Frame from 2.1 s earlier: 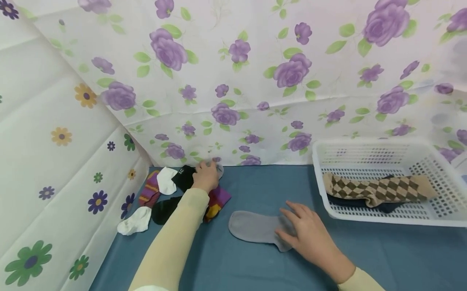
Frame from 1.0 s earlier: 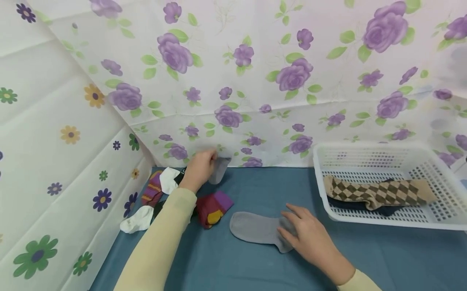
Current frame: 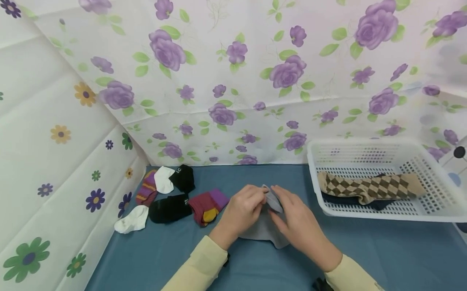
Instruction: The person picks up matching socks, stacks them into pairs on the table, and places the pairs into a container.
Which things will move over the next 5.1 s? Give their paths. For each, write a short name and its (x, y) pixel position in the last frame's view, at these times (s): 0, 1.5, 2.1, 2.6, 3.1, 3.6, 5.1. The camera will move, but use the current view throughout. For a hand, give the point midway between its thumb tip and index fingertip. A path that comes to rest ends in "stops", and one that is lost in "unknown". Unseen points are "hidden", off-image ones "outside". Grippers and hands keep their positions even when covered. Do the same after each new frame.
gray sock: (272, 200) (266, 208) (272, 201) (277, 189) (268, 191) (265, 193) (264, 223)
left hand: (259, 199) (259, 192) (266, 184) (266, 199) (242, 195) (227, 186) (231, 211)
right hand: (268, 199) (271, 191) (265, 186) (283, 173) (295, 173) (298, 181) (288, 218)

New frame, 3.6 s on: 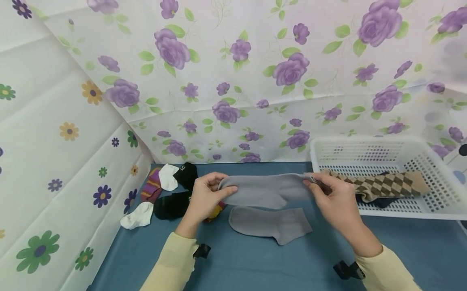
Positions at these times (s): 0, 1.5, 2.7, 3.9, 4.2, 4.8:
gray sock: (269, 190) (267, 220) stops
left hand: (230, 183) (234, 208) (248, 214) (243, 216) stops
right hand: (300, 178) (291, 215) (274, 218) (276, 221) (284, 218) (297, 213)

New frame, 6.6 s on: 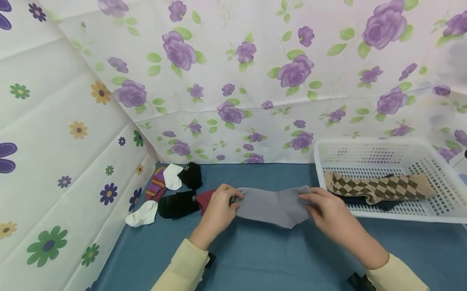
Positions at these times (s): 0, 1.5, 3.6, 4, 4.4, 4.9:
gray sock: (273, 212) (370, 173) (371, 191) hidden hidden hidden
gray sock: (273, 207) (370, 160) (368, 178) (358, 181) stops
left hand: (239, 199) (331, 169) (338, 185) (324, 171) (291, 163) (266, 187)
right hand: (298, 201) (399, 162) (387, 181) (359, 168) (335, 165) (301, 190)

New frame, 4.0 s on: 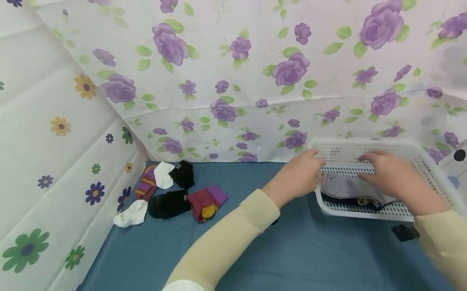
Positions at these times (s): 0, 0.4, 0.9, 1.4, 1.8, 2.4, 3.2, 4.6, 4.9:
maroon sock with purple and yellow stripes: (207, 203) (207, 203) (207, 203) (207, 203) (212, 198) (213, 198) (265, 230) (270, 221) (271, 216)
left hand: (318, 171) (285, 164) (259, 188) (245, 214) (211, 204) (211, 208) (262, 207) (262, 194) (263, 196)
right hand: (352, 168) (329, 165) (295, 190) (278, 216) (284, 211) (279, 219) (264, 209) (265, 211) (267, 207)

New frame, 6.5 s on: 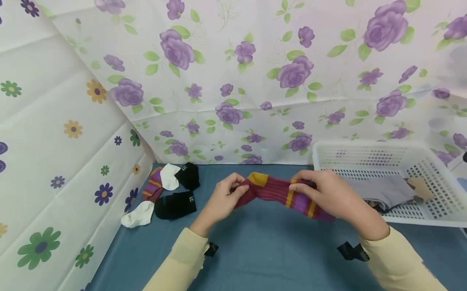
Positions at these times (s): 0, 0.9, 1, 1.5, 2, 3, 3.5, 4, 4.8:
maroon sock with purple and yellow stripes: (274, 190) (257, 199) (255, 199) (253, 206) (257, 221) (256, 221) (253, 222) (261, 222) (261, 222)
maroon sock with purple and yellow stripes: (153, 185) (153, 185) (153, 185) (153, 185) (153, 185) (153, 185) (153, 185) (153, 185) (156, 174)
left hand: (244, 184) (225, 208) (223, 206) (216, 193) (219, 213) (228, 211) (225, 208) (175, 173) (158, 184)
right hand: (286, 186) (301, 194) (301, 195) (291, 204) (298, 221) (289, 218) (289, 218) (283, 215) (287, 213)

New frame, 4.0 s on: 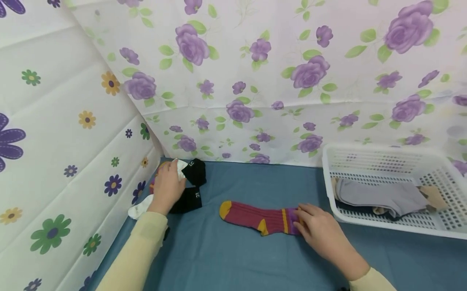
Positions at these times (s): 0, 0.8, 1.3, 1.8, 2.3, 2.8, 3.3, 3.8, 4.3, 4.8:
maroon sock with purple and yellow stripes: (153, 186) (165, 169) (166, 171) (160, 153) (240, 169) (296, 202) (297, 199) (295, 206) (294, 201) (299, 186)
left hand: (183, 169) (165, 179) (161, 180) (157, 164) (230, 171) (274, 201) (274, 196) (288, 198) (290, 199) (264, 193)
right hand: (290, 216) (294, 215) (293, 215) (291, 212) (284, 210) (279, 208) (289, 191) (283, 191) (284, 186) (315, 168)

